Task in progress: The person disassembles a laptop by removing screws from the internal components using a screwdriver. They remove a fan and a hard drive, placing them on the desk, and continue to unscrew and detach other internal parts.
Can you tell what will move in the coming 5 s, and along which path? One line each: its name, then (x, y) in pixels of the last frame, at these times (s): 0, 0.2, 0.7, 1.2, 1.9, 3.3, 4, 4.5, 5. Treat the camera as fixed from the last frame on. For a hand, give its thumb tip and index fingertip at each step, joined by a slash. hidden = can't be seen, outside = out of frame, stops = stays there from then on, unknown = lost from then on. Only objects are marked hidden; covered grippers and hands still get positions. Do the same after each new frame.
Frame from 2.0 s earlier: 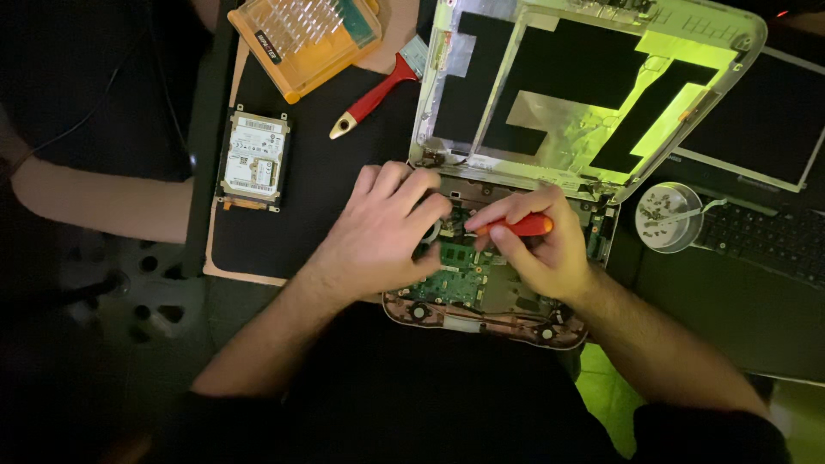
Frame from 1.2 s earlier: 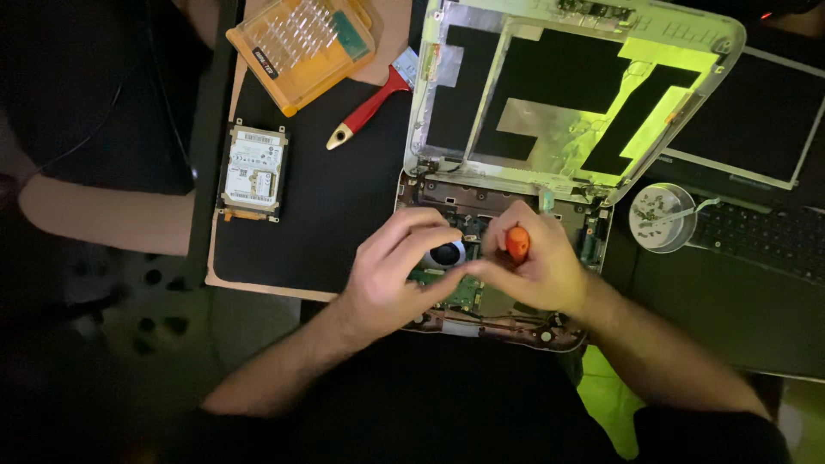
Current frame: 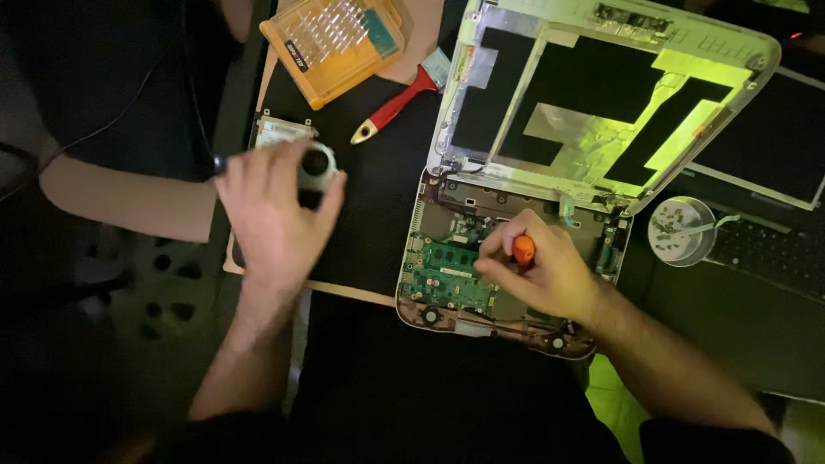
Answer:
red and orange screwdriver: (523, 249) (520, 250) (518, 253) (518, 253) (516, 254) (559, 227) (559, 220) (555, 223) (555, 228)
silver laptop cooling fan: (313, 166) (288, 133) (286, 141) (293, 124) (292, 120) (269, 139) stops
left hand: (338, 173)/(310, 142) (312, 139)/(277, 105) (310, 157)/(278, 111) (318, 138)/(285, 92) (309, 142)/(273, 93) (346, 195)/(327, 186) (456, 203)/(456, 201) (451, 210)/(451, 213) (471, 220)/(461, 224)
right hand: (479, 265)/(506, 259) (476, 264)/(503, 257) (478, 262)/(504, 257) (474, 267)/(502, 258) (474, 269)/(492, 257) (539, 238)/(536, 232) (532, 216)/(531, 209) (543, 230)/(521, 222) (520, 229)/(535, 222)

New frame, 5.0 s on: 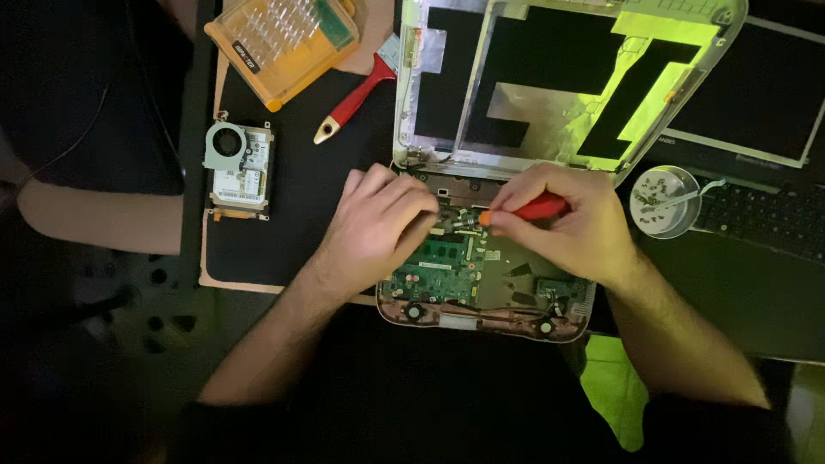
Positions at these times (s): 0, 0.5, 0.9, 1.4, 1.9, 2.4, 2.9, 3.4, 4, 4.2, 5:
red and orange screwdriver: (523, 211) (502, 225) (483, 232) (480, 231) (480, 231) (480, 230) (480, 231) (482, 231) (489, 233) (495, 227) (494, 227)
left hand: (439, 211)/(430, 216) (433, 213)/(427, 220) (431, 212)/(428, 223) (427, 213)/(425, 222) (429, 210)/(428, 218) (429, 212)/(430, 217) (432, 213)/(430, 219) (435, 211)/(432, 219) (423, 210)/(425, 217) (413, 211)/(414, 220) (423, 197)/(431, 194)
right hand: (489, 216)/(504, 207) (483, 230)/(474, 221) (468, 231)/(467, 229) (462, 230)/(461, 225) (463, 224)/(462, 226) (460, 225)/(461, 224) (461, 223)/(464, 223) (464, 223)/(466, 223) (471, 231)/(470, 229) (479, 217)/(482, 219) (477, 223)/(479, 221)

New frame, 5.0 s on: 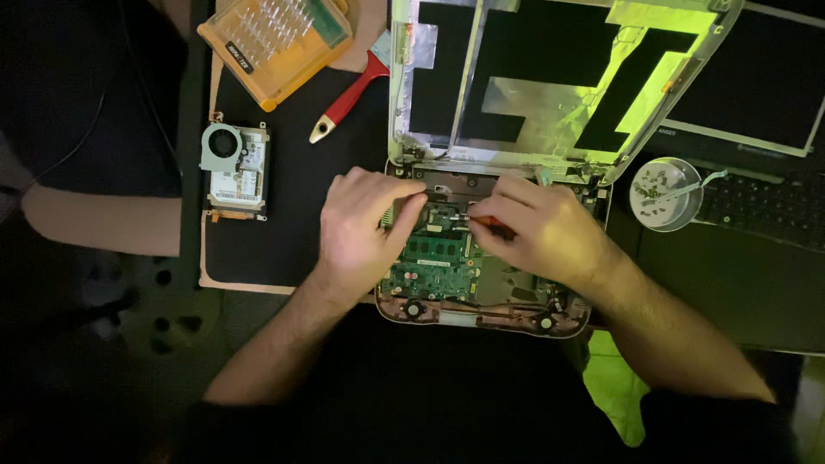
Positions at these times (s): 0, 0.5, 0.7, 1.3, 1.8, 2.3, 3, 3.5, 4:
red and orange screwdriver: (491, 223) (499, 227) (486, 215) (459, 215) (450, 221) (478, 215) (481, 227) (487, 216) (483, 222)
left hand: (419, 194)/(427, 190) (414, 222)/(416, 226) (416, 227)/(416, 228) (414, 227)/(412, 230) (412, 222)/(414, 225) (414, 221)/(415, 224) (416, 219)/(415, 223) (416, 220)/(415, 223) (417, 233)/(417, 239)
right hand: (474, 219)/(475, 217) (471, 230)/(461, 223) (463, 229)/(462, 215) (433, 231)/(449, 206) (430, 230)/(439, 211) (450, 224)/(462, 204) (448, 230)/(468, 216) (456, 227)/(473, 209) (450, 233)/(470, 215)

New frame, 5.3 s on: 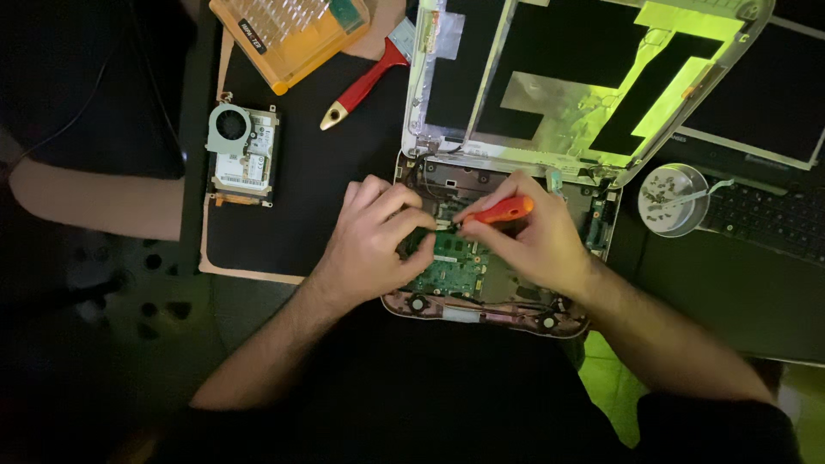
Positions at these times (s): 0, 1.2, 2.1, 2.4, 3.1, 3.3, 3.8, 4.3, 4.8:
red and orange screwdriver: (496, 211) (524, 202) (538, 200) (536, 202) (559, 227) (562, 232) (569, 239) (563, 235) (562, 241)
left hand: (430, 229)/(430, 228) (408, 211)/(403, 211) (446, 204)/(437, 214) (432, 203)/(428, 210) (470, 211)/(480, 221) (484, 212)/(485, 217) (487, 206)/(482, 204) (471, 216)/(473, 217) (483, 218)/(471, 217)
right hand: (463, 227)/(484, 210) (486, 205)/(504, 193) (506, 214)/(516, 201) (508, 218)/(516, 202) (523, 232)/(534, 225) (528, 237)/(537, 229) (528, 247)/(570, 214) (520, 237)/(571, 210) (520, 237)/(536, 231)

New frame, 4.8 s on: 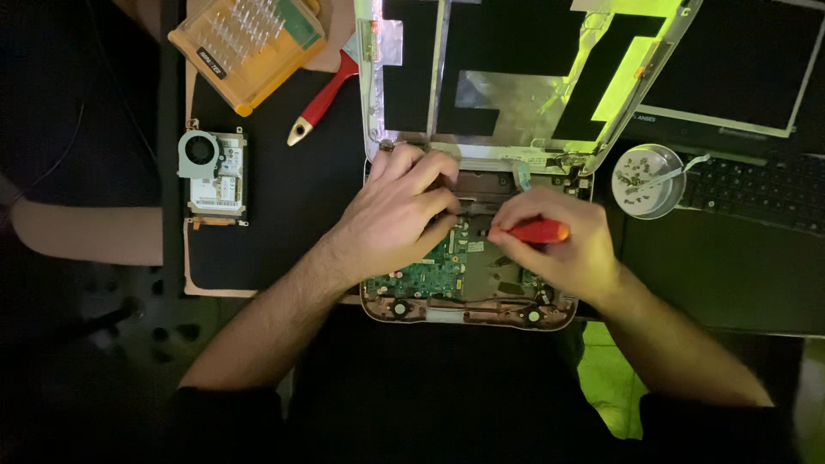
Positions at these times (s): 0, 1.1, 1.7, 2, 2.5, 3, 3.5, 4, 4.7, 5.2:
red and orange screwdriver: (530, 232) (511, 263) (510, 266) (513, 263) (488, 277) (482, 270) (480, 269) (488, 272) stops
right hand: (490, 232)/(503, 224) (477, 251)/(492, 248) (479, 253)/(491, 252) (478, 253)/(493, 249) (477, 259)/(481, 262) (469, 272)/(486, 278) (480, 269)/(490, 271) (476, 267)/(480, 261) (478, 264)/(483, 263) (475, 270)/(481, 260)

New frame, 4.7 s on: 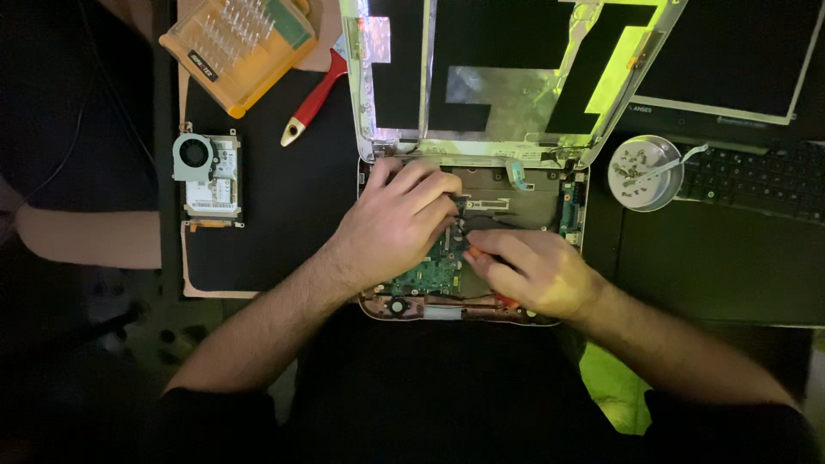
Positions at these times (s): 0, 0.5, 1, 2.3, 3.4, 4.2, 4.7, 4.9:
red and orange screwdriver: (486, 271) (485, 270) (487, 269) (502, 273) (509, 272) (536, 244) (516, 296) (558, 280)
left hand: (458, 210)/(443, 214) (459, 209)/(443, 211) (461, 203)/(441, 209) (420, 213)/(422, 228) (412, 213)/(410, 215) (371, 217)/(375, 221) (432, 302)/(427, 294) (431, 289)/(427, 290)
right hand: (474, 261)/(479, 260) (471, 267)/(476, 257) (481, 265)/(487, 263) (475, 251)/(481, 259) (477, 253)/(491, 259) (493, 241)/(522, 222) (483, 305)/(500, 293) (536, 284)/(559, 257)

